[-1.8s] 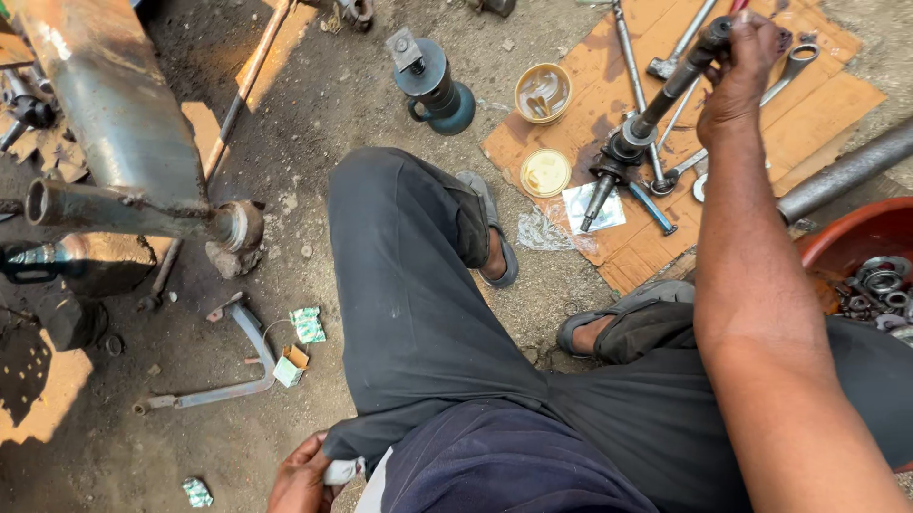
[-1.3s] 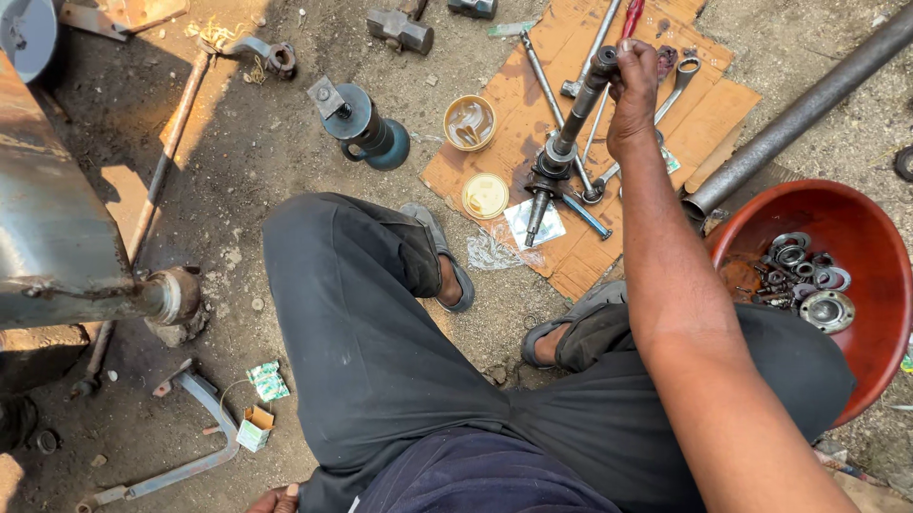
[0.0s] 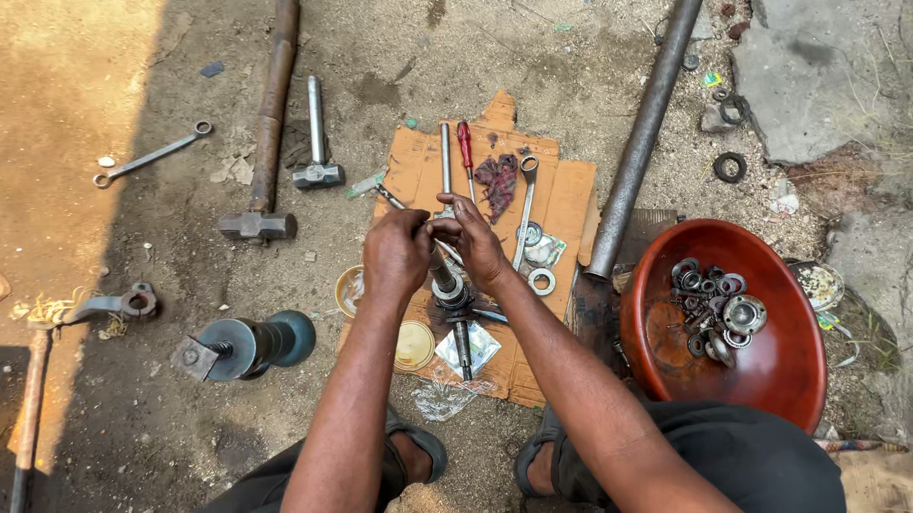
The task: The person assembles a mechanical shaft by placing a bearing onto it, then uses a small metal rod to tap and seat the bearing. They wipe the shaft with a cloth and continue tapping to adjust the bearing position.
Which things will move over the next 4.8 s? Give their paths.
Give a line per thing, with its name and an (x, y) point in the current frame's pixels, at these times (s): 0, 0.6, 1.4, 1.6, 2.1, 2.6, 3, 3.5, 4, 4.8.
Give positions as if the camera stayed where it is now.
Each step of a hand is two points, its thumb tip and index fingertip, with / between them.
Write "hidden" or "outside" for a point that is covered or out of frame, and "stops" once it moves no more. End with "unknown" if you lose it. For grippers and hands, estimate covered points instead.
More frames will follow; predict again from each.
steel spindle shaft: (449, 288) (448, 273) (448, 283) (447, 284) (448, 279) (449, 278) (449, 278) (450, 273) (456, 269) (450, 282)
stained purple rag: (498, 182) (495, 180) (514, 298) (495, 320) (490, 334) (508, 355) (510, 375) (521, 360) stops
black ring seal: (531, 234) (531, 234) (531, 234) (531, 234) (531, 234) (531, 234) (531, 234) (531, 234) (549, 225) (515, 226)
left hand: (429, 224)/(426, 213) (442, 229)/(435, 218) (444, 219)/(437, 212) (449, 220)/(440, 213) (447, 218)/(441, 210) (440, 214)/(435, 206) (434, 211)/(430, 205) (436, 222)/(430, 213) (442, 224)/(437, 215) (434, 221)/(428, 211)
right hand: (462, 204)/(440, 198) (490, 213)/(494, 178) (520, 280)/(537, 246) (514, 372)/(498, 324) (498, 369)/(498, 346) (508, 343)/(522, 349) (499, 357)/(523, 340) (540, 247)/(551, 244) (543, 224)/(554, 225) (522, 252)/(539, 228)

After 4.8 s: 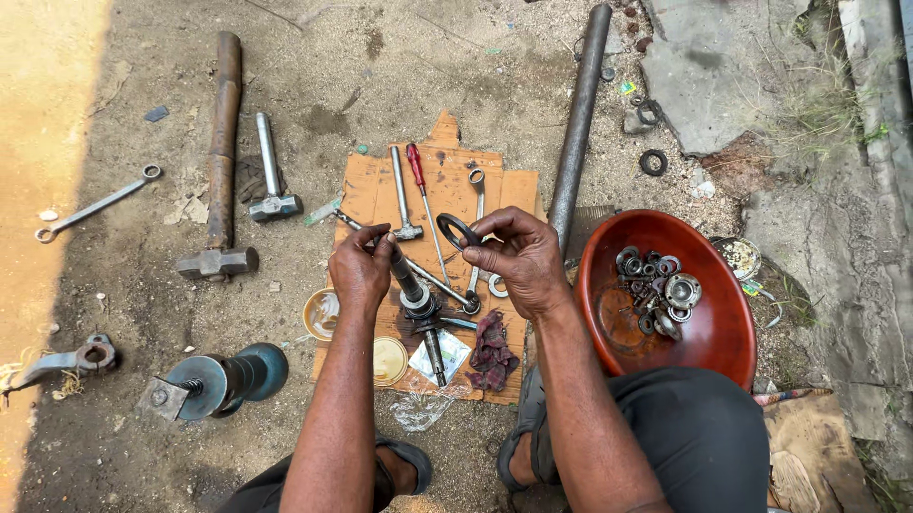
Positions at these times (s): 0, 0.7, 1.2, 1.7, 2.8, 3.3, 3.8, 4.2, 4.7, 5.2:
black ring seal: (458, 231) (465, 256) (492, 250) (505, 246) stops
small blue metal chisel rod: (459, 322) (459, 322) (459, 322) (459, 322) (463, 320) (433, 270) (427, 295) (397, 315) (403, 305) (425, 252)
left hand: (390, 238)/(385, 229) (389, 236)/(383, 228) (380, 232)/(375, 222) (381, 227)/(374, 217) (382, 224)/(375, 217) (388, 233)/(381, 224) (388, 234)/(380, 227) (395, 216)/(386, 212) (401, 217)/(391, 210) (401, 230)/(391, 224)
right hand: (469, 254)/(482, 231) (478, 246)/(484, 232) (470, 312)/(478, 307) (494, 278)/(500, 263) (477, 338)/(488, 331) (444, 289)/(446, 301) (432, 306)/(445, 308) (423, 334)/(435, 323) (421, 318)/(439, 310) (453, 268)/(462, 265)

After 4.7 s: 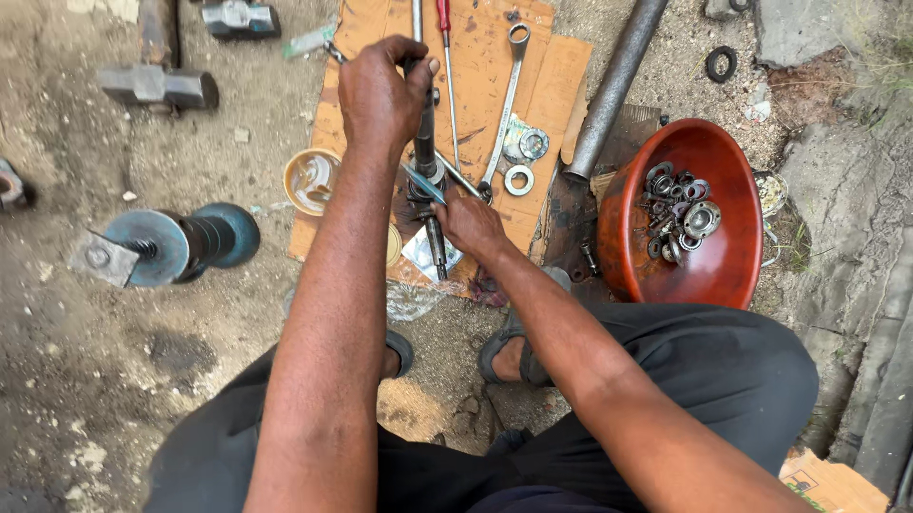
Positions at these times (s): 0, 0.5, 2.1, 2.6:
small blue metal chisel rod: (427, 187) (469, 122) (449, 148) (500, 49)
left hand: (434, 64)/(420, 52) (432, 85)/(420, 73) (404, 16)/(384, 18) (406, 22)/(395, 18)
right hand: (429, 203)/(448, 197) (474, 149)/(485, 148) (458, 132)/(457, 137) (477, 74)/(484, 90)

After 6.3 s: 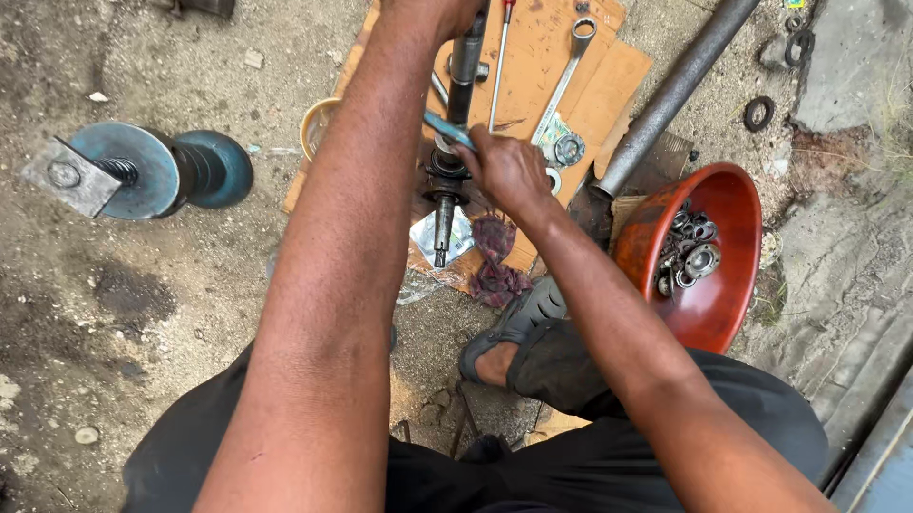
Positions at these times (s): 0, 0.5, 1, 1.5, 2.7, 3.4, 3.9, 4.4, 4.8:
small blue metal chisel rod: (449, 131) (556, 85) (502, 98) (481, 167) (496, 73) (482, 177) (544, 53) (482, 130) (538, 141)
right hand: (448, 139)/(471, 143) (546, 108)/(560, 127) (485, 138)/(505, 143) (487, 190)/(500, 179) (482, 97)/(484, 89) (501, 190)/(511, 184) (518, 97)/(532, 95) (505, 136)/(497, 119) (517, 154)/(525, 151)

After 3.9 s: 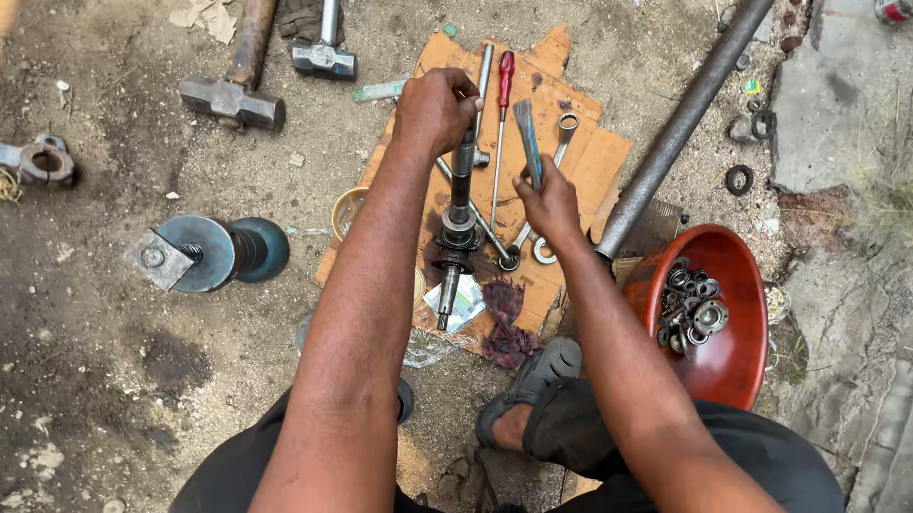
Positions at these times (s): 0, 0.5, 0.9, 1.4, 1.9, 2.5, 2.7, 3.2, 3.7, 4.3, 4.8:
small blue metal chisel rod: (529, 144) (483, 207) (532, 214) (511, 199) (499, 161) (491, 227) (491, 234) (491, 220) (526, 199) (492, 225) (516, 259)
left hand: (488, 102)/(477, 95) (482, 97)/(472, 89) (485, 97)/(475, 89) (488, 98)/(478, 92) (482, 99)/(475, 93) (485, 96)/(479, 90) (486, 98)/(479, 90) (485, 99)/(480, 91) (484, 108)/(480, 101) (493, 110)/(485, 102) (488, 138)/(482, 115)
right hand: (510, 179)/(523, 176) (503, 211)/(495, 197) (514, 226)/(521, 223) (519, 215)/(522, 211) (505, 197)/(505, 192) (512, 232)/(512, 227) (516, 245)/(514, 232) (520, 230)/(516, 216) (504, 235)/(525, 215) (478, 248)/(491, 239) (514, 279)/(523, 265)

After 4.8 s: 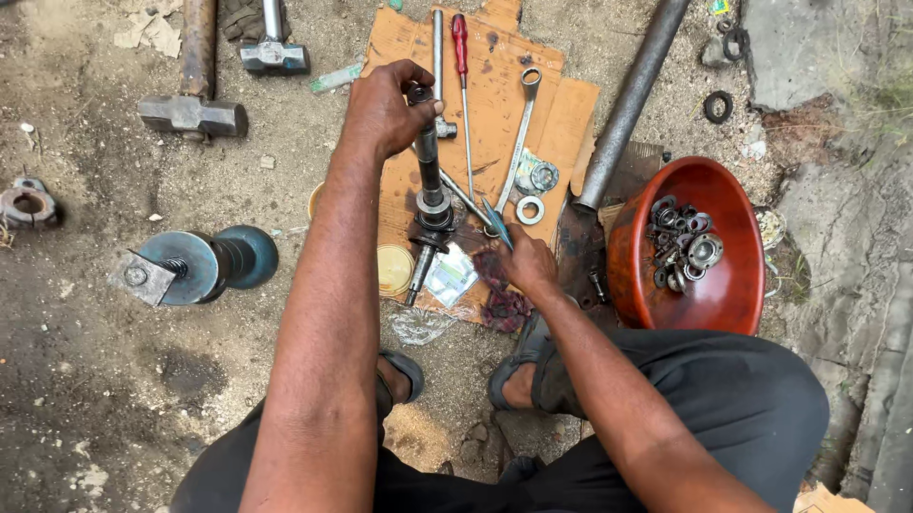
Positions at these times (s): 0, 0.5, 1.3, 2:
steel spindle shaft: (432, 194) (431, 189) (437, 192) (454, 189)
small blue metal chisel rod: (498, 224) (506, 229) (507, 245) (507, 245)
left hand: (439, 105)/(429, 83) (416, 99)/(404, 77) (438, 115)/(425, 91) (450, 138)/(425, 122)
right hand: (497, 244)/(505, 228) (530, 253)/(529, 227) (404, 256)/(408, 255) (483, 273)/(498, 250)

